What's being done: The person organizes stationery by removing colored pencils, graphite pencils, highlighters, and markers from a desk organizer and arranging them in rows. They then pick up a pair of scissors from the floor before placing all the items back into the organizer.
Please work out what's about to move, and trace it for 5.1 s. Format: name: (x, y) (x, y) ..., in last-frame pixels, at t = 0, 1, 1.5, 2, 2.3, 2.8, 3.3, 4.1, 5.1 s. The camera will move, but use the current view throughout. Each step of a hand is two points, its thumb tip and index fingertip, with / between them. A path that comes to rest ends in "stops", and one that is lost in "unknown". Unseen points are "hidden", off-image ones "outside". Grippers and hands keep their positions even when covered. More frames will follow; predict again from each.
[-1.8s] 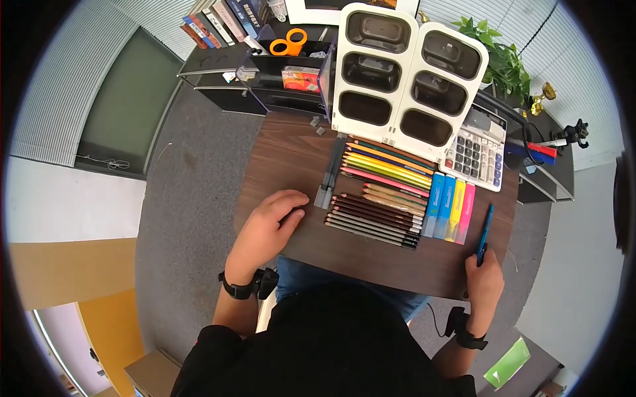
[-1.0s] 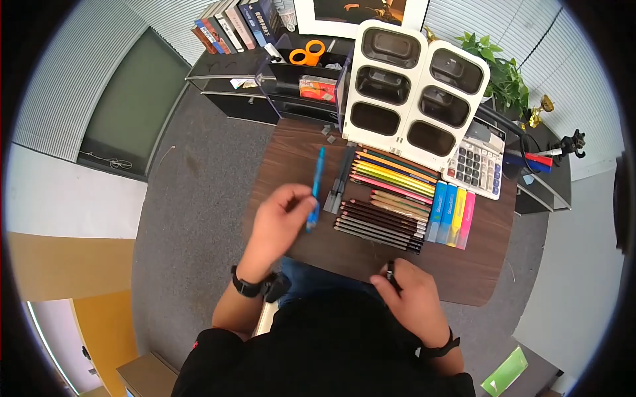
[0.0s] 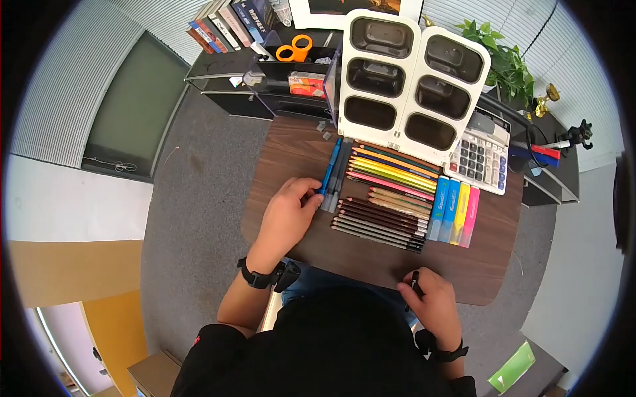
black pen: (414, 287) (314, 213) (326, 159) (323, 164) stops
pair of white markers with black caps: (259, 51) (259, 51) (259, 51) (259, 51) (259, 51) (249, 52) (237, 55) (422, 272) (415, 277)
white pen with green end: hidden hidden hidden hidden hidden hidden (239, 44) (431, 273) (413, 272)
left hand: (318, 198)/(316, 184) (333, 234)/(327, 214) (321, 188)/(316, 171) (238, 102)/(237, 82) (260, 53)/(263, 22) (262, 67)/(269, 55) (193, 56)/(197, 42) (397, 270)/(402, 258) (388, 275)/(395, 265)
right hand: (401, 286)/(412, 282) (395, 271)/(405, 247) (415, 281)/(416, 273) (420, 275)/(420, 270) (426, 273)/(424, 267) (441, 267)/(437, 261) (445, 265)/(441, 259) (433, 287)/(439, 261) (430, 297)/(433, 279)

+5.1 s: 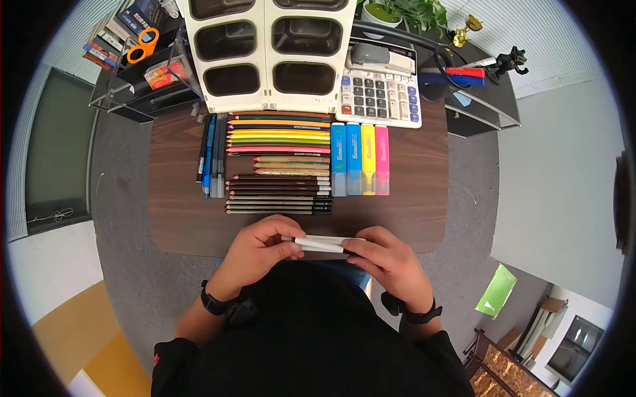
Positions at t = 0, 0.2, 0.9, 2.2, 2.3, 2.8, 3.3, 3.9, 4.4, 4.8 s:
pair of white markers with black caps: (326, 245) (328, 249) (417, 175) (393, 162) stops
white pen with green end: (323, 239) (324, 240) (322, 258) (327, 263) (327, 262) (327, 263) (329, 259) (425, 170) (403, 161) (404, 164)
left hand: (296, 249)/(301, 236) (294, 254)/(300, 240) (282, 250)/(287, 244) (287, 255)/(291, 251) (287, 255)/(292, 251) (289, 255)/(292, 250) (290, 253)/(294, 247) (292, 253)/(299, 241) unknown
right hand: (352, 263)/(348, 242) (353, 259)/(350, 240) (423, 195)/(430, 185) (393, 200)/(400, 174) (393, 200)/(399, 174) (398, 194)/(401, 173) (400, 210)/(406, 187) (428, 191)/(434, 182) (403, 190)/(409, 174) (485, 126)/(495, 117)

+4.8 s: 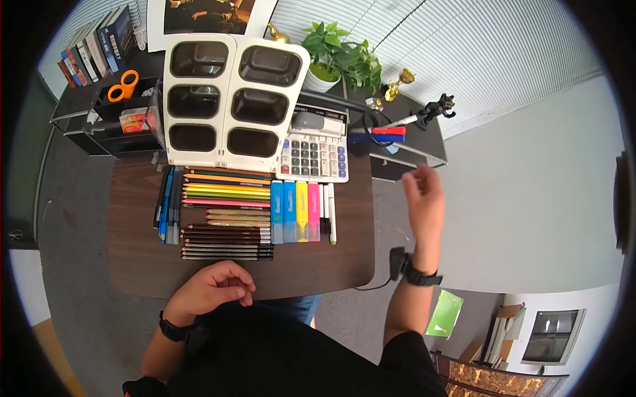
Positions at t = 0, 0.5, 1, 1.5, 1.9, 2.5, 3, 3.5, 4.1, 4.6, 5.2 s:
red and white marker: (388, 131) (389, 131) (248, 267) (120, 231) (149, 212) (143, 204) (149, 208) stops
thick blue marker: (382, 138) (382, 138) (274, 166) (139, 219) (151, 194) (154, 216) (156, 213) (157, 205) stops
long white pen: (399, 122) (399, 122) (399, 122) (399, 122) (399, 122) (399, 122) (399, 122) (399, 122) (377, 126) (381, 132) (375, 131)
left hand: (243, 293)/(249, 285) (242, 293)/(248, 285) (227, 294)/(250, 281) (135, 235)/(136, 218) (149, 226)/(142, 210) (143, 215)/(135, 204) (159, 255)/(152, 225) (150, 254)/(152, 224) (147, 262)/(135, 227) (143, 257)/(134, 231) (144, 255)/(136, 229)
right hand: (403, 175)/(412, 166) (405, 128)/(403, 130) (296, 307)/(285, 299) (239, 311)/(224, 298) (308, 266)/(307, 257) (303, 252)/(304, 246) (304, 251)/(305, 246) (349, 230)/(354, 219) (403, 117)/(408, 109) (408, 116)/(414, 119) (398, 116)/(407, 112)

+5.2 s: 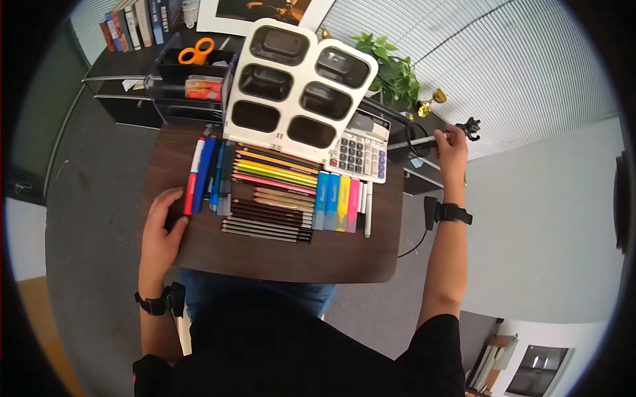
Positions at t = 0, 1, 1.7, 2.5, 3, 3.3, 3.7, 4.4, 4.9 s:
long white pen: (414, 142) (212, 220) (181, 176) stops
dark brown pen: hidden (237, 231) (188, 175) stops
small red packet: (204, 88) (204, 88) (204, 88) (204, 88) (205, 98) (206, 88) (142, 132) (173, 155) (173, 155)
orange scissors: (197, 55) (197, 55) (197, 55) (197, 55) (197, 55) (197, 55) (197, 55) (197, 55) (177, 34)
left hand: (183, 221)/(181, 193) (217, 229)/(232, 221) (168, 179)/(161, 162) (181, 96)/(190, 76) (191, 99)/(201, 84) (190, 96)/(197, 84) (130, 140)/(133, 126) (172, 88)/(168, 80) (158, 39)/(157, 31)
right hand: (435, 131)/(443, 130) (236, 293)/(218, 282) (305, 280)/(305, 269) (300, 266)/(301, 260) (303, 264)/(304, 258) unknown

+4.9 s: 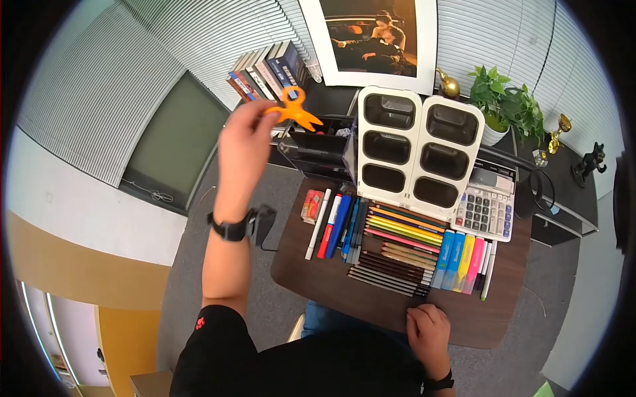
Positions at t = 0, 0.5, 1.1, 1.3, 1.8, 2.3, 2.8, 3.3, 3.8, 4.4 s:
orange scissors: (294, 110) (275, 219) (304, 276) (310, 287) (320, 305) (320, 305) (320, 305) (320, 305) (320, 305) hidden
left hand: (276, 119)/(274, 110) (266, 204)/(268, 199) (283, 201)/(280, 196) (252, 212)/(253, 211) (282, 283)/(283, 284) (316, 305)/(312, 303) (315, 301)/(316, 304) (320, 306)/(312, 307) (327, 312)/(319, 311) unknown
right hand: (409, 318)/(412, 312) (409, 317)/(411, 310) (409, 316)/(411, 311) (409, 318)/(408, 313) (370, 300)/(377, 298) (366, 282)/(380, 285) (361, 276)/(377, 279) (358, 275)/(375, 278) (361, 273)/(378, 274) unknown

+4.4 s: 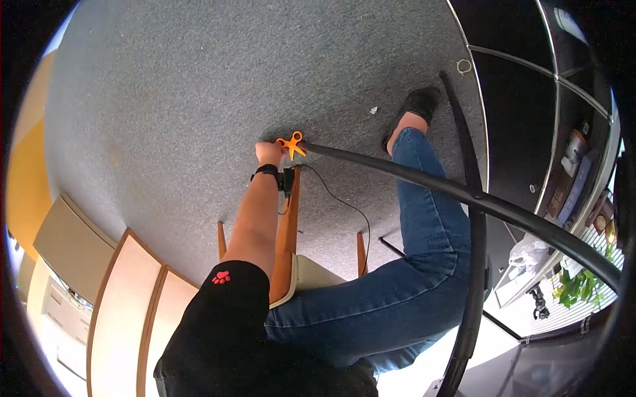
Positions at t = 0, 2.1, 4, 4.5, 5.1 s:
orange scissors: hidden hidden (295, 143) (295, 151) (296, 161)

